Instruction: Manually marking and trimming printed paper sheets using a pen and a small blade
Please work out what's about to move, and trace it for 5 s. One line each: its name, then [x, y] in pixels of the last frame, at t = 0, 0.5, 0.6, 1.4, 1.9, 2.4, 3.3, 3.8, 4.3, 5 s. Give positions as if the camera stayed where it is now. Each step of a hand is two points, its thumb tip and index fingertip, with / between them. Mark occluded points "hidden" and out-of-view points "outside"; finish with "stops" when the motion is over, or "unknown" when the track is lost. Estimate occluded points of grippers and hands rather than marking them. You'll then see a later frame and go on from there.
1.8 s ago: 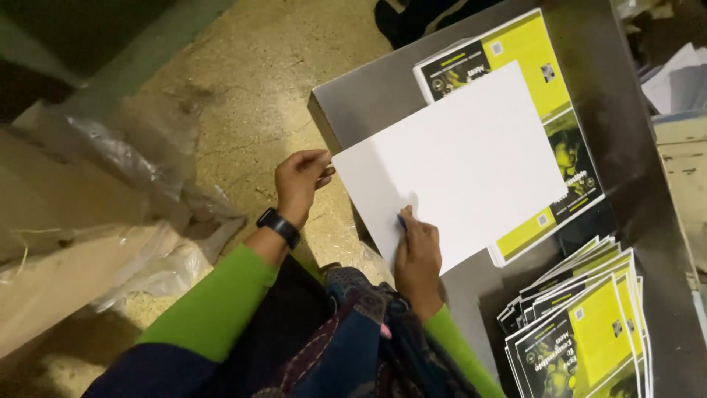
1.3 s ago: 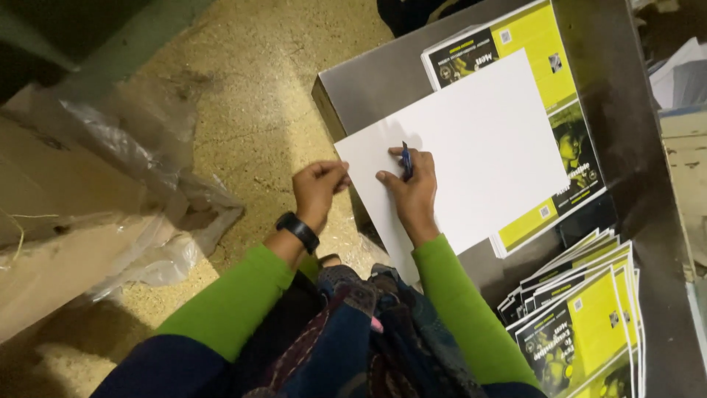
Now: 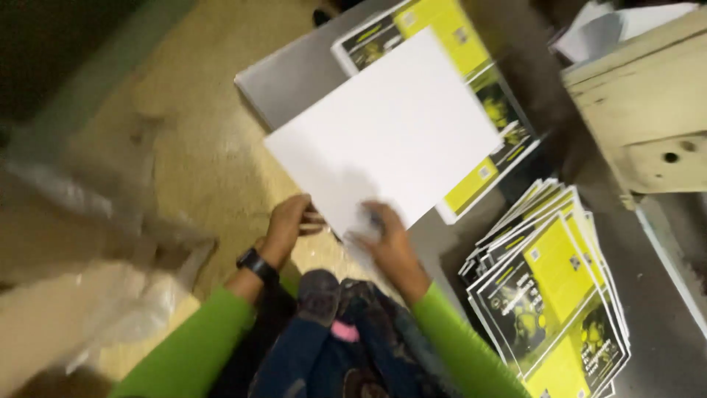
blue craft knife: [376, 221] [679, 280] outside outside outside [560, 366] [568, 346] [506, 256] [457, 252] [449, 260]
yellow and black printed sheet with white back: [384, 144] [549, 140] [582, 144] [581, 335] [631, 301] [561, 306] stops
yellow and black printed sheet with white back: [464, 88] [464, 88] [464, 88] [464, 88] [464, 88] [464, 88] [454, 101] [460, 125] [418, 135] [414, 129]
left hand: [310, 198]/[314, 202] [367, 186]/[373, 173] [381, 189]/[389, 179] outside [592, 312]/[587, 297] [479, 244]/[499, 257] [409, 180]/[429, 169] [414, 195]/[421, 194] [285, 159]/[285, 145] [236, 115]/[236, 116]
right hand: [350, 238]/[364, 206] [658, 264]/[658, 260] outside outside outside [550, 363]/[561, 345] [554, 332]/[563, 319] [498, 243]/[475, 233] [428, 244]/[431, 238] [420, 247]/[428, 253]

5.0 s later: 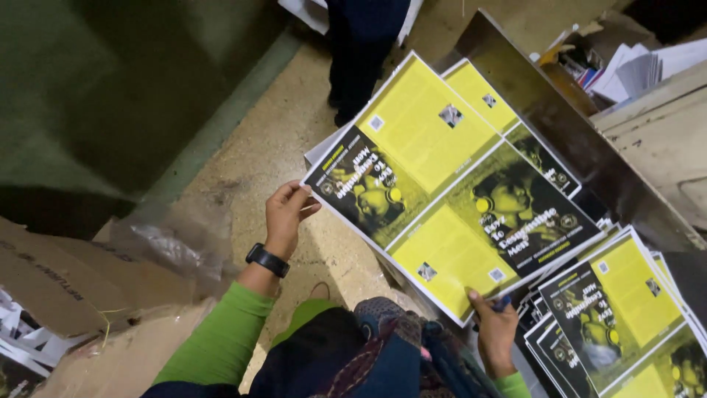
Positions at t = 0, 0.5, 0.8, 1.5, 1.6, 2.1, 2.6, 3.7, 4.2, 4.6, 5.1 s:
blue craft knife: [502, 303] [502, 307] [523, 281] [508, 288] [498, 280] [385, 228] [358, 209] [370, 223] [382, 232] [377, 231] [388, 245]
yellow and black printed sheet with white back: [451, 188] [444, 200] [501, 153] [447, 196] [444, 192] [409, 174] [388, 167] [377, 166] [386, 164] stops
left hand: [308, 187]/[308, 188] [309, 201]/[305, 192] [349, 151]/[347, 133] [356, 180]/[371, 191] [349, 176]/[368, 184] [361, 199]/[377, 172] [351, 200]/[362, 191] [347, 198]/[359, 191] [352, 190]/[362, 194] [368, 214]/[366, 183] [366, 213]/[365, 183]
right hand: [471, 291]/[479, 297] [471, 297]/[487, 313] [494, 263]/[505, 261] [474, 277]/[495, 264] [465, 273]/[487, 262] [385, 233]/[386, 220] [361, 213]/[355, 205] [367, 226]/[369, 226] [386, 239]/[382, 230] [379, 235]/[375, 229] [389, 247]/[387, 245]

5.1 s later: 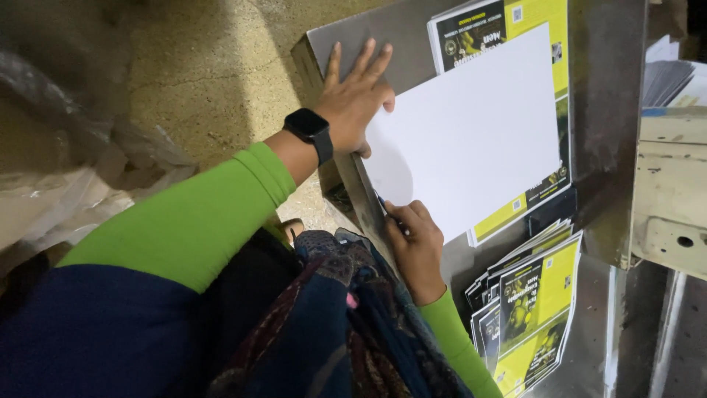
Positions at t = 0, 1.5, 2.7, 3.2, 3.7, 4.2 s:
blue craft knife: [388, 211] [433, 306] [418, 209] [422, 207] [421, 207] [450, 230]
yellow and black printed sheet with white back: [460, 138] [456, 147] [444, 146] [446, 148] [445, 149] [447, 139]
left hand: [365, 155]/[379, 114] [362, 151]/[382, 102] [358, 204]/[357, 205] [353, 252]/[358, 246] [366, 272]/[361, 268] [367, 228]/[358, 191]
right hand: [388, 215]/[385, 211] [426, 309]/[426, 295] [397, 215]/[406, 203] [395, 214]/[404, 205] [394, 215]/[405, 205] [424, 228]/[435, 215]

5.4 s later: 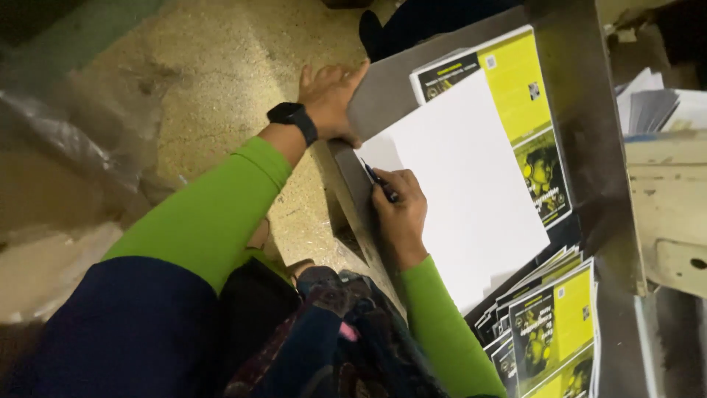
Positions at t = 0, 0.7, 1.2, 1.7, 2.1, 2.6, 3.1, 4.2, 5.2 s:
blue craft knife: [381, 184] [371, 176] [377, 186] [394, 221] [410, 247] [421, 260] [419, 257] [405, 251] [438, 296]
yellow and black printed sheet with white back: [453, 199] [447, 191] [445, 192] [445, 191] [445, 190] [445, 180] [444, 180] [418, 155] [418, 154]
left hand: [361, 148]/[368, 59] [363, 150]/[364, 53] [361, 151]/[363, 53] [359, 150]/[363, 51] [357, 148]/[361, 81] [355, 143]/[347, 104] [391, 201]/[414, 184] [378, 197]/[399, 159] [375, 198]/[397, 164]
right hand: [378, 187]/[375, 170] [370, 178]/[367, 161] [378, 192]/[374, 177] [394, 223]/[392, 212] [405, 246]/[406, 237] [419, 262]/[417, 252] [417, 260]/[415, 249] [403, 257]/[402, 245] [433, 297]/[429, 284]

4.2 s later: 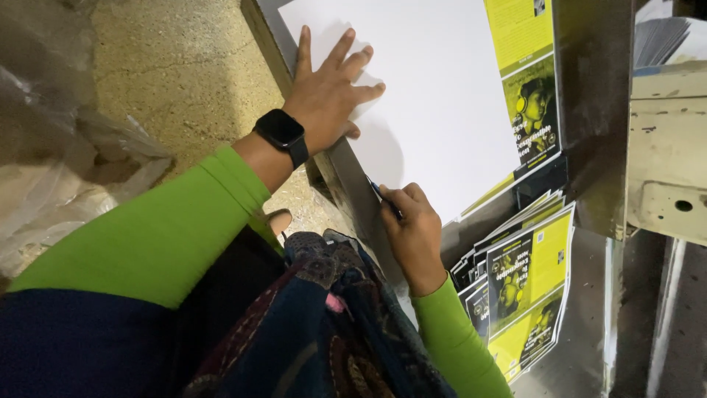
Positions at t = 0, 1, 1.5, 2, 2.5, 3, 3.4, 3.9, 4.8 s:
blue craft knife: [384, 198] [419, 246] [373, 247] [368, 251] [366, 255] [366, 253] [370, 255] [433, 243] [487, 276]
yellow and black printed sheet with white back: [403, 83] [403, 80] [393, 123] [394, 124] [400, 135] [403, 134] [407, 133] [399, 127] outside
left hand: [354, 135]/[380, 88] [351, 136]/[377, 93] [315, 202]/[316, 195] [349, 202]/[342, 200] [249, 68]/[246, 64] [278, 89]/[276, 82] outside/[151, 8] [325, 159]/[319, 155] [237, 47]/[229, 49]
right hand: [383, 205]/[381, 191] [414, 247]/[410, 234] [370, 237]/[371, 213] [368, 246]/[370, 214] [369, 251]/[368, 219] [347, 252]/[368, 216] [369, 265]/[369, 220] [413, 234]/[405, 217] [479, 242]/[504, 232]

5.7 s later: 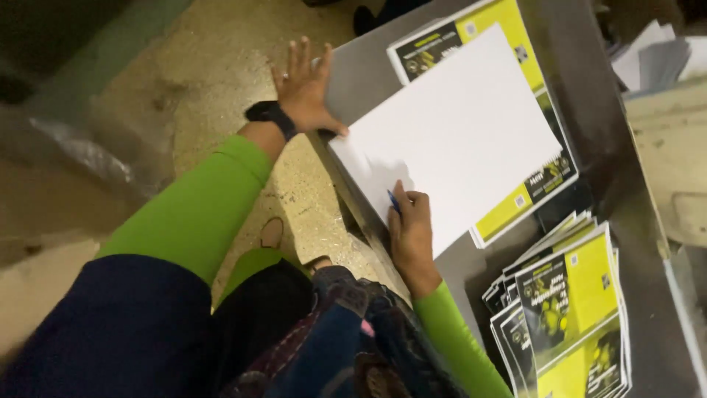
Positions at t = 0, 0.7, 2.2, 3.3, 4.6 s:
blue craft knife: [394, 202] [346, 165] [382, 209] [419, 256] [423, 234]
yellow and black printed sheet with white back: [447, 144] [434, 139] [438, 129] [431, 134] [428, 147]
left hand: [346, 137]/[325, 44] [346, 142]/[330, 42] [357, 142]/[382, 159] [366, 153]/[392, 143] [342, 214]/[328, 206]
right hand: [391, 209]/[400, 180] [344, 168]/[339, 149] [384, 214]/[379, 199] [419, 259]/[415, 245] [420, 241]/[422, 227]

